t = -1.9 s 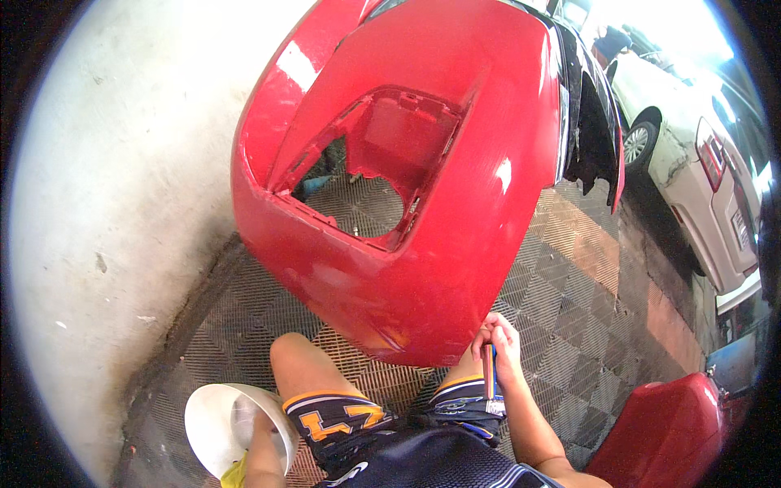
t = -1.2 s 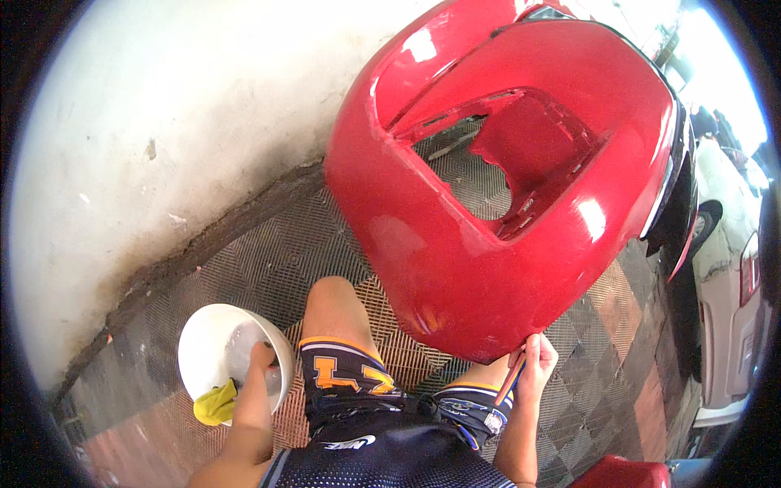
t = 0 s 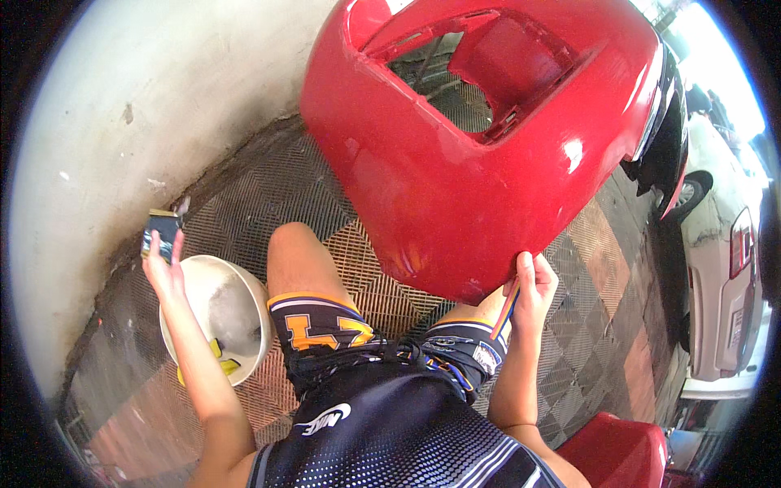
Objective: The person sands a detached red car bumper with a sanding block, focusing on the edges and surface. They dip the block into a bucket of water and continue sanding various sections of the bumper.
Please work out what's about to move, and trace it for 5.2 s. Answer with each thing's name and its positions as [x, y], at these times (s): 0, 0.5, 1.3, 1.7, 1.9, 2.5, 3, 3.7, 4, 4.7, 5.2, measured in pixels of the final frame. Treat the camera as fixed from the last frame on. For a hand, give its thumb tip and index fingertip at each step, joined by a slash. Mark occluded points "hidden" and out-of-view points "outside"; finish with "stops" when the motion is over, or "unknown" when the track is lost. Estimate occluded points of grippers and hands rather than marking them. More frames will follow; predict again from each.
black and yellow sandpaper pad: [162, 234] [476, 205] [467, 175] [458, 169] [459, 170] [483, 197] [507, 206] [478, 179] [513, 188] [500, 194] [484, 164]
blue and orange sanding block: [505, 312] [501, 310] [491, 312] [493, 318] [492, 321] [491, 322] [496, 324] stops
left hand: [155, 242]/[157, 238] [437, 225]/[459, 174] [450, 203]/[474, 161] [441, 208]/[472, 165] [436, 195]/[460, 153] [482, 225]/[485, 167] [478, 230]/[508, 181] [463, 212]/[478, 162] [534, 225]/[520, 154] [476, 218]/[489, 163] [477, 212]/[489, 158]
right hand: [523, 253]/[510, 257] [512, 250]/[503, 245] [514, 246]/[501, 239] [513, 249]/[502, 243] [514, 248]/[502, 245] [514, 252]/[503, 244] [521, 249]/[507, 246] stops

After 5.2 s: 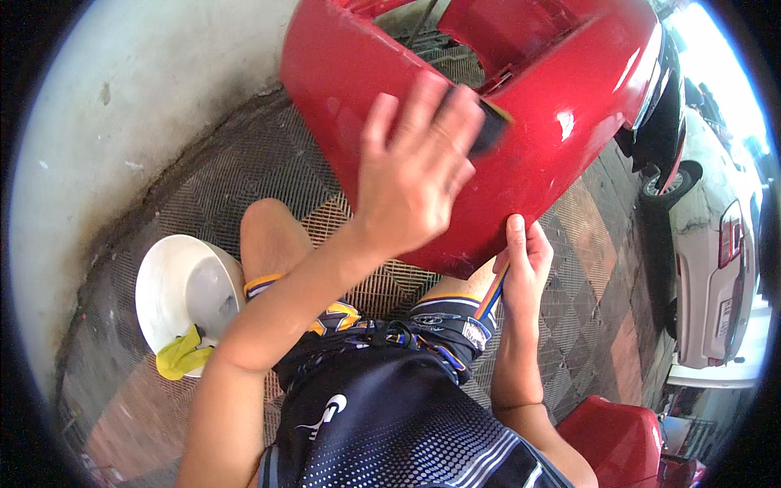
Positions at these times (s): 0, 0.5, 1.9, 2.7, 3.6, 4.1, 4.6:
black and yellow sandpaper pad: [476, 124] [476, 128] [532, 143] [542, 130] [554, 148] [522, 163] [361, 80]
left hand: [469, 175]/[482, 118] [452, 157]/[463, 103] [556, 196]/[546, 111] [576, 175]/[555, 99] [581, 197]/[572, 115] [554, 211]/[547, 130] [327, 82]/[356, 60]
right hand: [517, 213]/[502, 210] [517, 212]/[502, 211] [497, 228]/[491, 221] [503, 220]/[492, 210] [504, 226]/[495, 225] [502, 224]/[493, 225] [498, 219]/[488, 212]

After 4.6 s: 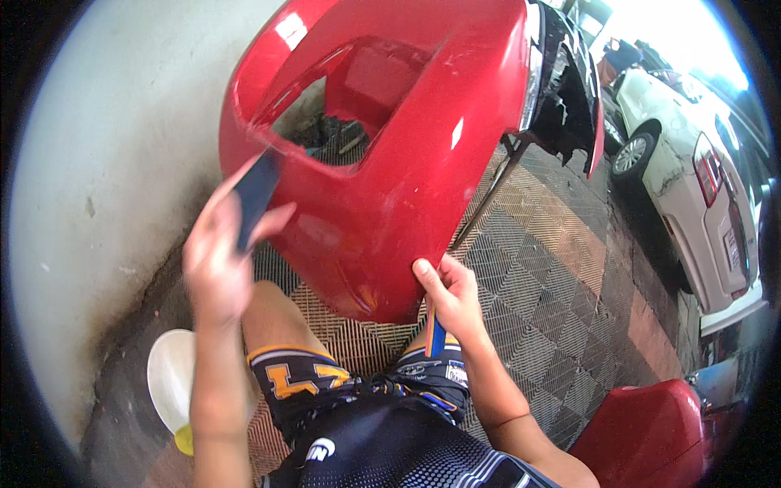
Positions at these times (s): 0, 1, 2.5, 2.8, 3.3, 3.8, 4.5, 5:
black and yellow sandpaper pad: [255, 195] [149, 350] [485, 90] [485, 96] [488, 97] [485, 96] [487, 88] [505, 17]
blue and orange sanding block: [434, 332] [425, 340] [457, 323] [443, 333] [431, 338] [432, 335] [430, 338] [427, 342]
left hand: [230, 207]/[250, 179] [136, 341]/[152, 337] [459, 88]/[498, 101] [464, 84]/[503, 99] [463, 92]/[503, 113] [484, 126]/[484, 104] [492, 106]/[485, 87] [509, 45]/[494, 25]
right hand: [418, 266]/[413, 261] [405, 269]/[405, 274] [418, 275]/[409, 258] [405, 273]/[405, 268] [400, 272]/[404, 268] stops

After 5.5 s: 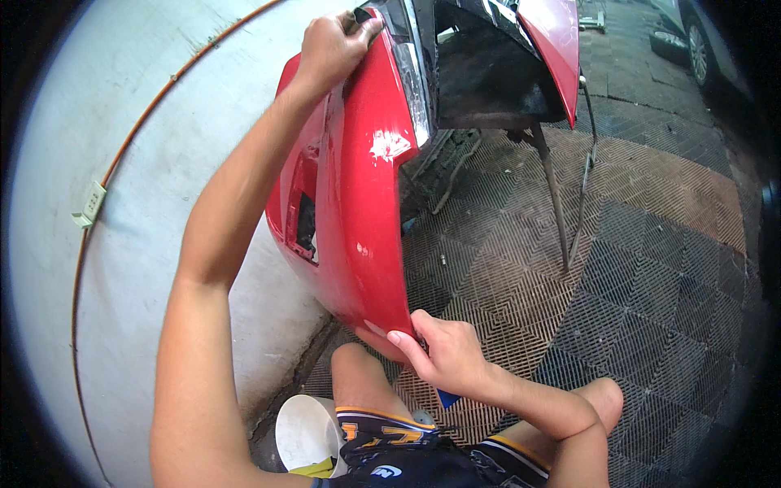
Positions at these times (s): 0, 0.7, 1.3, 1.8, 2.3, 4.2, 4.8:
black and yellow sandpaper pad: [359, 17] [354, 8] [378, 97] [380, 121] [387, 108] [386, 121] [382, 123]
left hand: [391, 34]/[369, 37] [378, 13]/[362, 23] [407, 97]/[380, 93] [410, 123]/[379, 112] [416, 131]/[390, 117] [409, 121]/[392, 106] [405, 136]/[392, 115]

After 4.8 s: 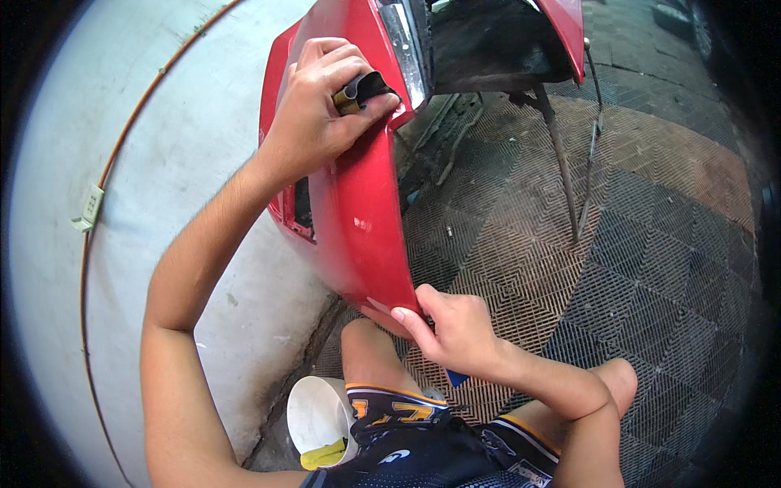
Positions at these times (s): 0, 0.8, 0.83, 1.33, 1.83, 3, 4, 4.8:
black and yellow sandpaper pad: [361, 91] [376, 84] [379, 82] [359, 47] outside outside [350, 53] outside
left hand: [388, 103]/[372, 83] [396, 110]/[380, 86] [399, 108]/[383, 84] [387, 63]/[368, 43] [371, 7]/[353, 10] outside [384, 80]/[363, 61] outside

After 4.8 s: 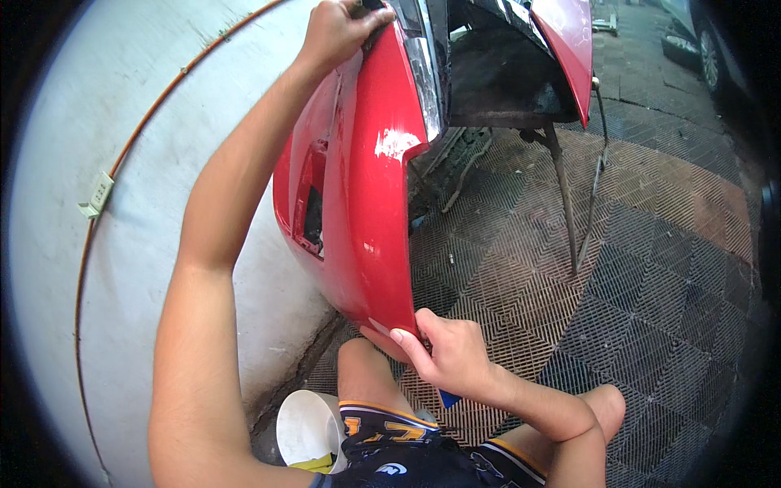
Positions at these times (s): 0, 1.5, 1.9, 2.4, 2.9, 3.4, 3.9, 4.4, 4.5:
black and yellow sandpaper pad: [365, 7] [383, 122] [370, 9] [383, 64] [392, 118] [379, 127] [368, 34] [369, 53] [377, 84]
left hand: [394, 11]/[385, 17] [414, 135]/[402, 112] [394, 20]/[382, 26] [405, 79]/[391, 67] [416, 141]/[402, 122] [408, 143]/[396, 124] [392, 46]/[375, 42] [396, 66]/[380, 59] [398, 98]/[381, 81]

